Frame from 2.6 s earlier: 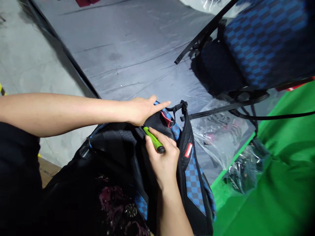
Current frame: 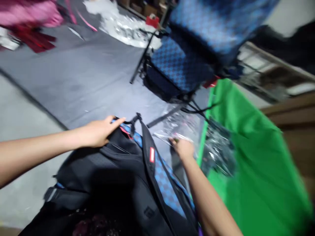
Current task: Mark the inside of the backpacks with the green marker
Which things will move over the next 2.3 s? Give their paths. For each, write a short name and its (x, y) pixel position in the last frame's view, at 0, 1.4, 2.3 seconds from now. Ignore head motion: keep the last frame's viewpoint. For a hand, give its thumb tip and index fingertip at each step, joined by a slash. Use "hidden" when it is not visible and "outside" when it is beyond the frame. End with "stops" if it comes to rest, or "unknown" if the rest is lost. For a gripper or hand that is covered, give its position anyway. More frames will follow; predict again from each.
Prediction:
green marker: hidden (151, 147) (116, 146)
black and blue checkered backpack: (130, 177) (118, 192) (117, 184)
small black and pink card: (174, 140) (129, 137) hidden
left hand: (108, 139)/(126, 119) (109, 153)/(111, 138) (101, 149)/(96, 128)
right hand: (174, 140)/(178, 146) (140, 145)/(138, 143) (116, 145)/(110, 142)

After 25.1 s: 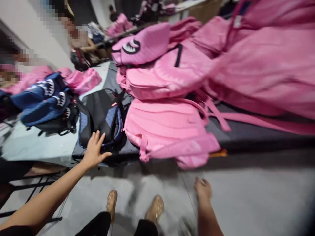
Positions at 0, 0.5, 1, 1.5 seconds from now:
yellow tagging gun: (218, 154) (170, 150) (121, 145) (73, 141)
left hand: (108, 154)/(101, 136) (109, 143)/(103, 133) (100, 147)/(99, 131) (73, 132)/(76, 128)

